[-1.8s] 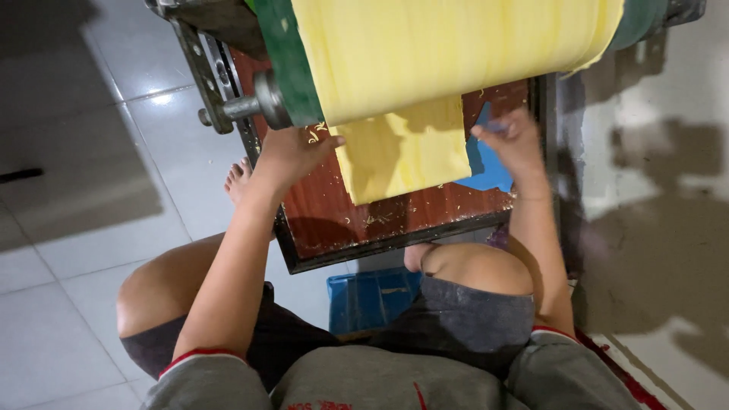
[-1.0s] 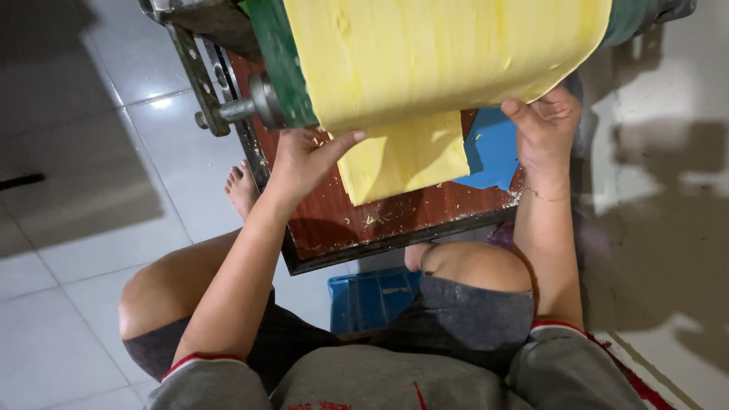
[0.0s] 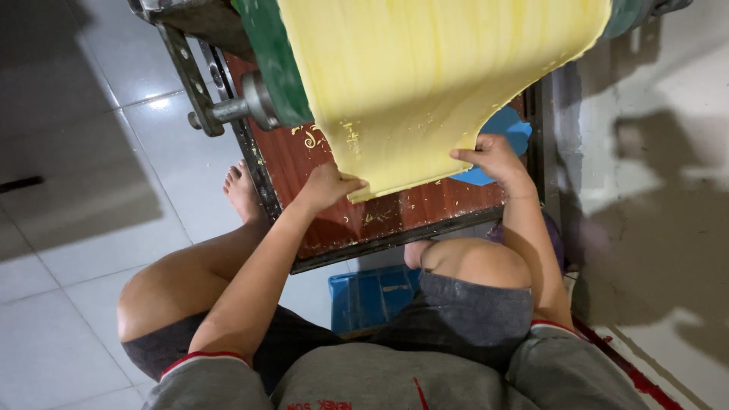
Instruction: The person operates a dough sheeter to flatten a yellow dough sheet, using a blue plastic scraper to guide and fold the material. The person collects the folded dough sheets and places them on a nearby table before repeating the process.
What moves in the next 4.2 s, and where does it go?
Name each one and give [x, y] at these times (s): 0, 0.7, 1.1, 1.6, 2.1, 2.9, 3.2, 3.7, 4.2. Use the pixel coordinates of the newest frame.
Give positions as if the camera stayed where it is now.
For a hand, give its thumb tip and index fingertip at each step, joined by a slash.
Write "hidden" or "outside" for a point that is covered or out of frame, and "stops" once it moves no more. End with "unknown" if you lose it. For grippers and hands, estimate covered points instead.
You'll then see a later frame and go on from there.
yellow dough sheet: [419, 91] [418, 98] [404, 134] [401, 149] [402, 152] [406, 158] [430, 206] [433, 215] [437, 227]
left hand: [371, 195]/[345, 192] [362, 197]/[337, 193] [366, 136]/[323, 163] [374, 165]/[352, 153] [365, 154]/[339, 158] [385, 150]/[364, 149] [375, 144]/[356, 141] [382, 124]/[363, 125] [382, 226]/[357, 213]
right hand: [465, 156]/[469, 150] [450, 157]/[466, 151] [515, 88]/[534, 60] [441, 140]/[454, 130] [421, 122]/[448, 102] [420, 115]/[440, 96] [430, 116]/[451, 97] [444, 108]/[463, 100] [455, 215]/[480, 205]

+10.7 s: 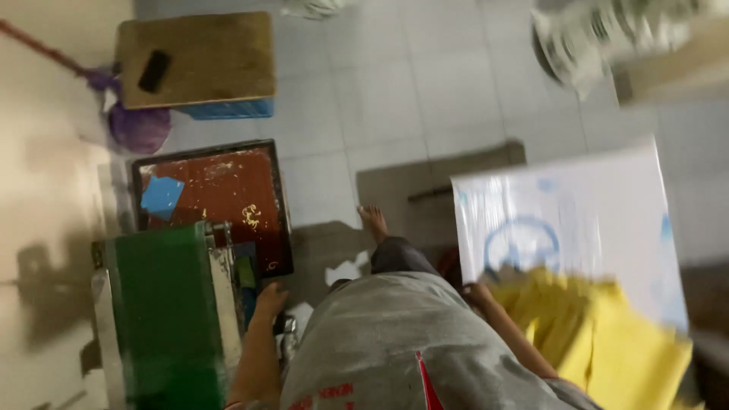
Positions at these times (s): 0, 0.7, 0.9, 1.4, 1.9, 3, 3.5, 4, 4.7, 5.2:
pile of yellow dough scraps: [251, 215] [251, 215] [251, 215] [251, 215] [251, 215] [251, 215] [251, 215] [251, 215] [251, 215] [237, 205]
left hand: [293, 290]/[282, 285] [270, 214]/[263, 217] [256, 199]/[251, 204] [224, 174]/[222, 180] [196, 148]/[206, 157] [203, 83]/[210, 80] [179, 116]/[185, 133] [225, 152]/[246, 168] [227, 186]/[252, 206] [215, 190]/[226, 201]
right hand: [455, 293]/[459, 287] [366, 85]/[373, 80] [321, 76]/[328, 71] [263, 36]/[270, 30] [90, 25]/[96, 30] [163, 139]/[155, 152] [156, 133]/[149, 147] [163, 176]/[147, 180] [163, 184]/[151, 191] [170, 191]/[165, 193]

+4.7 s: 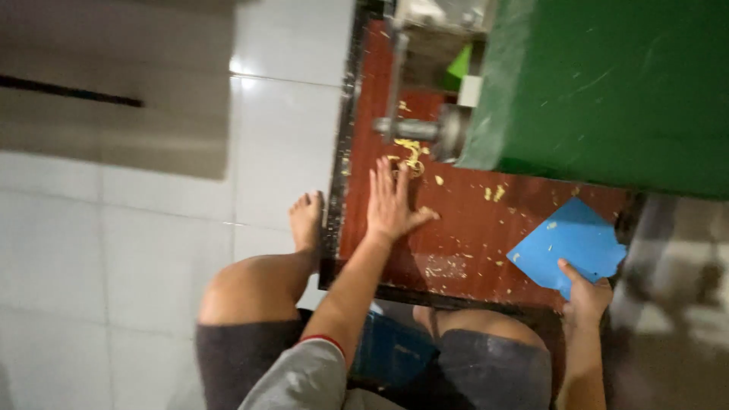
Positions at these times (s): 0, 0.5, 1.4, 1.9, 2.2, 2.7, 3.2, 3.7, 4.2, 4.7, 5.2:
yellow dough sheet: hidden hidden hidden [657, 158] [657, 158] [657, 158] [657, 158] [657, 158] [657, 158] [582, 167] [584, 153]
blue plastic scraper: [567, 247] [564, 223] [432, 201] [581, 197] [485, 231] [523, 243] [574, 274] [547, 281] [489, 255] [524, 290] [529, 249]
pile of yellow dough scraps: [410, 155] [430, 181] [466, 225] [481, 241] [462, 258] [477, 251] [477, 251] [487, 256] [504, 275] [520, 293] [523, 246]
left hand: [438, 219]/[403, 162] [467, 216]/[458, 191] [425, 234]/[385, 183] [435, 245]/[402, 184] [437, 243]/[403, 184] [458, 265]/[457, 197] [431, 280]/[420, 219] [465, 288]/[485, 231] [489, 263]/[506, 242] [438, 219]/[418, 216] [438, 200]/[428, 200]
right hand: [560, 261]/[591, 255] [553, 242]/[565, 241] [476, 205]/[458, 196] [586, 208]/[586, 206] [494, 240]/[486, 224] [524, 279]/[530, 258] [566, 284]/[577, 288] [542, 296]/[552, 290] [477, 269]/[488, 263] [517, 309]/[523, 308] [522, 257]/[534, 248]

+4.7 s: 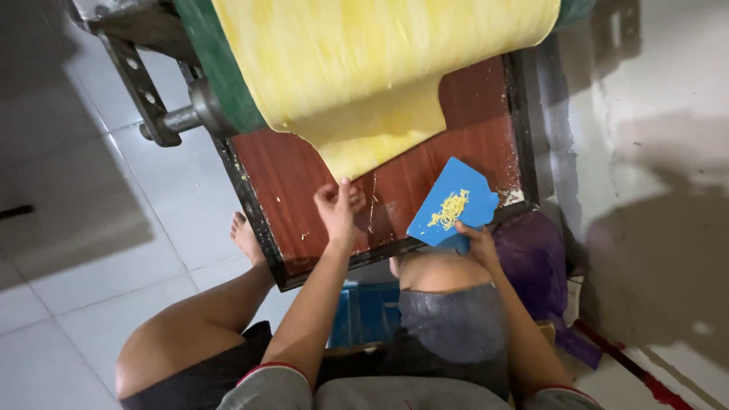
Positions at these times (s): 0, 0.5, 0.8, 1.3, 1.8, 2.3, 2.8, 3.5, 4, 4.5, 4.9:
yellow dough sheet: [376, 77] [381, 63] [380, 63] [377, 70] [374, 61] [378, 116] [373, 102] [377, 101] [381, 89] [381, 81] [374, 70]
blue plastic scraper: [453, 205] [429, 168] [412, 127] [472, 156] [468, 176] stops
pile of yellow dough scraps: [450, 210] [422, 168] hidden hidden hidden hidden hidden hidden hidden hidden hidden
left hand: [346, 180]/[331, 185] [341, 162]/[334, 167] [339, 162]/[333, 168] [331, 166]/[326, 170] [337, 169]/[332, 167] [311, 150]/[276, 105] [315, 127]/[304, 104] [326, 135]/[318, 119] [338, 155]/[325, 155] [341, 178]/[322, 177] [336, 173]/[324, 173]
right hand: [456, 225]/[463, 221] [426, 178]/[439, 164] [427, 136]/[436, 133] [480, 169]/[500, 167] [466, 106]/[500, 76] [454, 89]/[474, 52] [465, 81]/[480, 48] [446, 91]/[448, 77] [414, 109]/[434, 115] [417, 123]/[431, 127] [417, 132]/[433, 117]

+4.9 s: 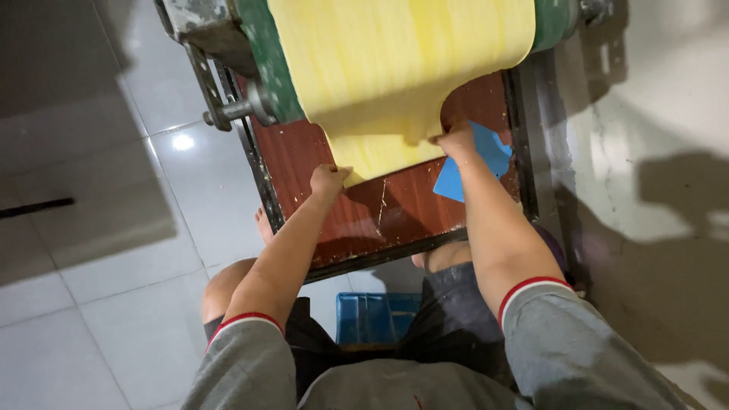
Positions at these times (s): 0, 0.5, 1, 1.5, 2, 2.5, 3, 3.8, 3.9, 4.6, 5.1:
yellow dough sheet: [393, 82] [395, 77] [395, 75] [400, 89] [400, 95] [398, 96] [396, 96] [399, 96] [399, 96] [406, 101] [410, 103]
left hand: [353, 176]/[341, 175] [346, 176]/[335, 170] [347, 152]/[294, 121] [347, 142]/[342, 144] [348, 174]/[334, 179] [359, 196]/[343, 199] [346, 201]/[338, 193] [337, 139]/[320, 117] [345, 138]/[327, 110] [350, 141]/[328, 150] [358, 181]/[334, 190]
right hand: [428, 142]/[444, 130] [429, 153]/[438, 142] [429, 115]/[453, 76] [451, 113]/[454, 97] [431, 140]/[449, 135] [435, 167]/[443, 164] [433, 166]/[443, 161] [452, 108]/[473, 63] [459, 99]/[474, 61] [459, 117]/[482, 130] [440, 149]/[460, 158]

